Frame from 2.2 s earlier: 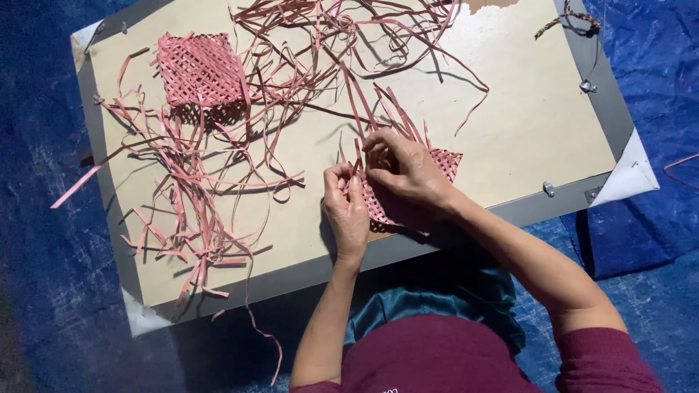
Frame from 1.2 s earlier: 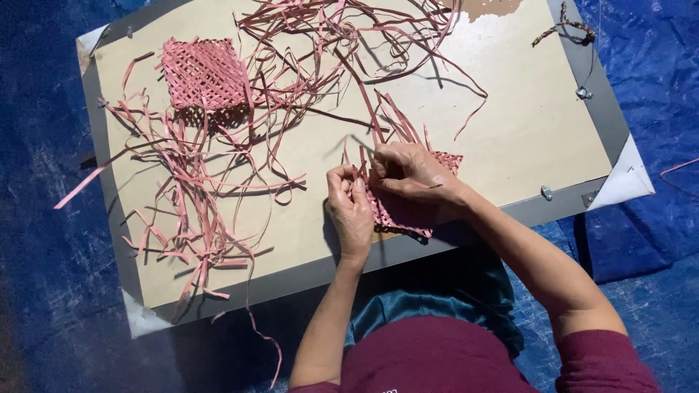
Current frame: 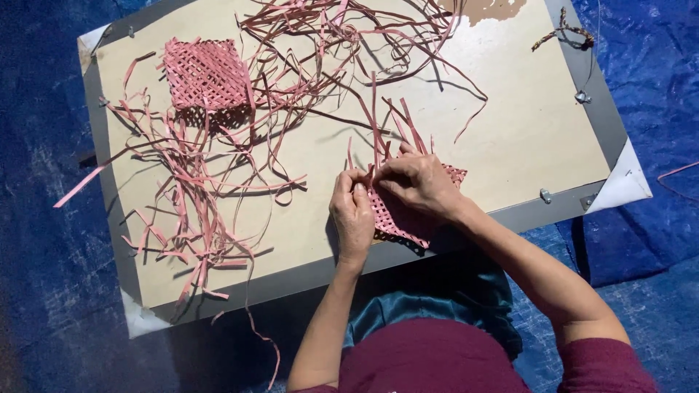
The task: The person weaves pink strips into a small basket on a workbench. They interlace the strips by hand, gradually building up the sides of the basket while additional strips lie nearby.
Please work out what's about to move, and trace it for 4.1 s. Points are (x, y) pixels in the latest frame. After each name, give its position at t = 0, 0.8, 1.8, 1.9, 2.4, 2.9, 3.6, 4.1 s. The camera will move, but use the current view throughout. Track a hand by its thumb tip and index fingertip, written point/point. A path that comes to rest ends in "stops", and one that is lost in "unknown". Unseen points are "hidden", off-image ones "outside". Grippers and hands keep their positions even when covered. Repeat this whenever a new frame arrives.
unfinished pink woven basket with loose strip ends: (404, 201) (407, 197) (406, 198) (405, 198) (407, 198) (408, 203) (413, 214) (415, 215)
left hand: (355, 186)/(366, 180) (360, 196)/(364, 175) (363, 197)/(355, 176) (363, 199)/(355, 177) (366, 212)/(369, 199) (369, 210)/(368, 198) (367, 209)/(363, 206) (366, 196)/(369, 186)
right hand: (376, 185)/(370, 179) (368, 177)/(370, 171) (369, 183)/(371, 178) (372, 184)/(374, 179) (371, 194)/(374, 189) (390, 192)/(383, 187) (394, 187)/(389, 192) (390, 192)/(387, 193)

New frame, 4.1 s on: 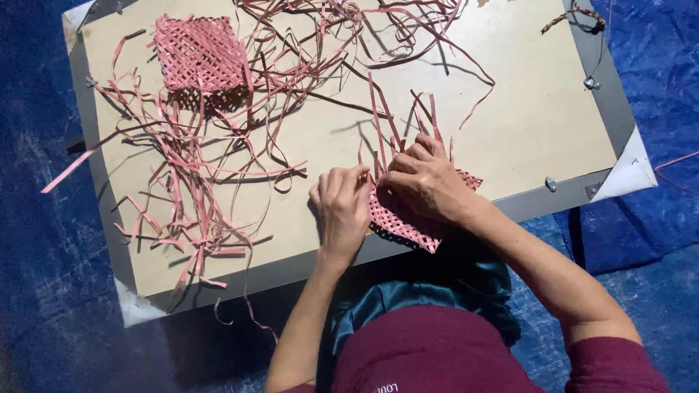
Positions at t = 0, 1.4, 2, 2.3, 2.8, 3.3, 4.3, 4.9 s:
unfinished pink woven basket with loose strip ends: (416, 204) (414, 207) (413, 211) (413, 211) (415, 210) (415, 210) (413, 207) (400, 181)
left hand: (366, 185)/(369, 174) (376, 204)/(362, 191) (380, 198)/(384, 187) (394, 186)/(383, 187) (386, 185)/(382, 188) (397, 203)/(385, 195) (397, 204)/(386, 188) (380, 172)/(369, 158)
right hand: (391, 181)/(388, 182) (386, 199)/(385, 183) (427, 166)/(414, 149) (419, 173)/(392, 133) (395, 206)/(401, 202) (416, 156)/(404, 136) (396, 196)/(400, 183) (437, 185)/(431, 164)

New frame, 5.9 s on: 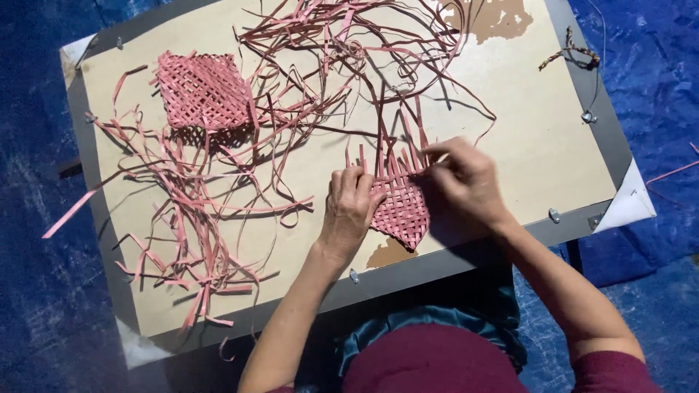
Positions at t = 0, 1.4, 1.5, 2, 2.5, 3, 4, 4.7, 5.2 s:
left hand: (385, 195)/(371, 186) (381, 192)/(392, 172) (382, 192)/(392, 175) (383, 193)/(394, 174) (382, 190)/(382, 160) (368, 199)/(361, 154) (370, 176)/(369, 178) stops
right hand: (430, 171)/(419, 153) (438, 179)/(443, 153) (438, 178)/(442, 155) (431, 185)/(428, 168) (402, 201)/(396, 183) (392, 195)/(371, 182) (397, 189)/(379, 184) (405, 203)/(392, 188) (401, 206)/(387, 189)

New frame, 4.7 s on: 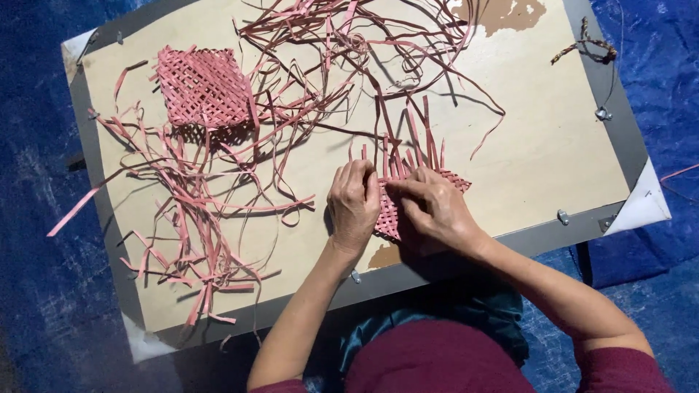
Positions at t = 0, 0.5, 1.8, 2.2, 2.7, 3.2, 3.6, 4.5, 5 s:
left hand: (373, 175)/(371, 174) (374, 177)/(373, 176) (362, 178)/(363, 162) (330, 181)/(330, 166) (355, 185)/(357, 178) (355, 192)/(357, 190) (356, 198)/(361, 201) (347, 204)/(355, 197) (353, 202)/(360, 193)
right hand: (409, 203)/(395, 188) (404, 207)/(390, 190) (385, 196)/(365, 180) (383, 205)/(365, 185) (384, 205)/(371, 188) (388, 201)/(369, 187) (390, 204)/(377, 194) (386, 209)/(368, 187) (386, 213)/(367, 188)

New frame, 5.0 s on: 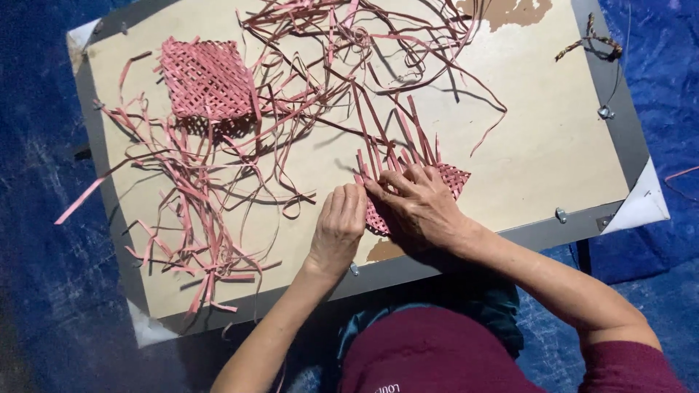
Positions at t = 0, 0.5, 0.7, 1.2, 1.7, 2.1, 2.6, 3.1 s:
left hand: (352, 197)/(359, 188) (367, 194)/(357, 182) (362, 194)/(359, 186) (357, 195)/(356, 189) (355, 201)/(349, 194) (355, 200)/(351, 199) (362, 209)/(361, 201) (362, 208)/(362, 203)
right hand: (384, 208)/(366, 183) (394, 204)/(370, 185) (395, 201)/(373, 185) (399, 197)/(365, 178) (402, 207)/(358, 183) (377, 213)/(364, 194) (386, 210)/(365, 189) (395, 202)/(384, 189)

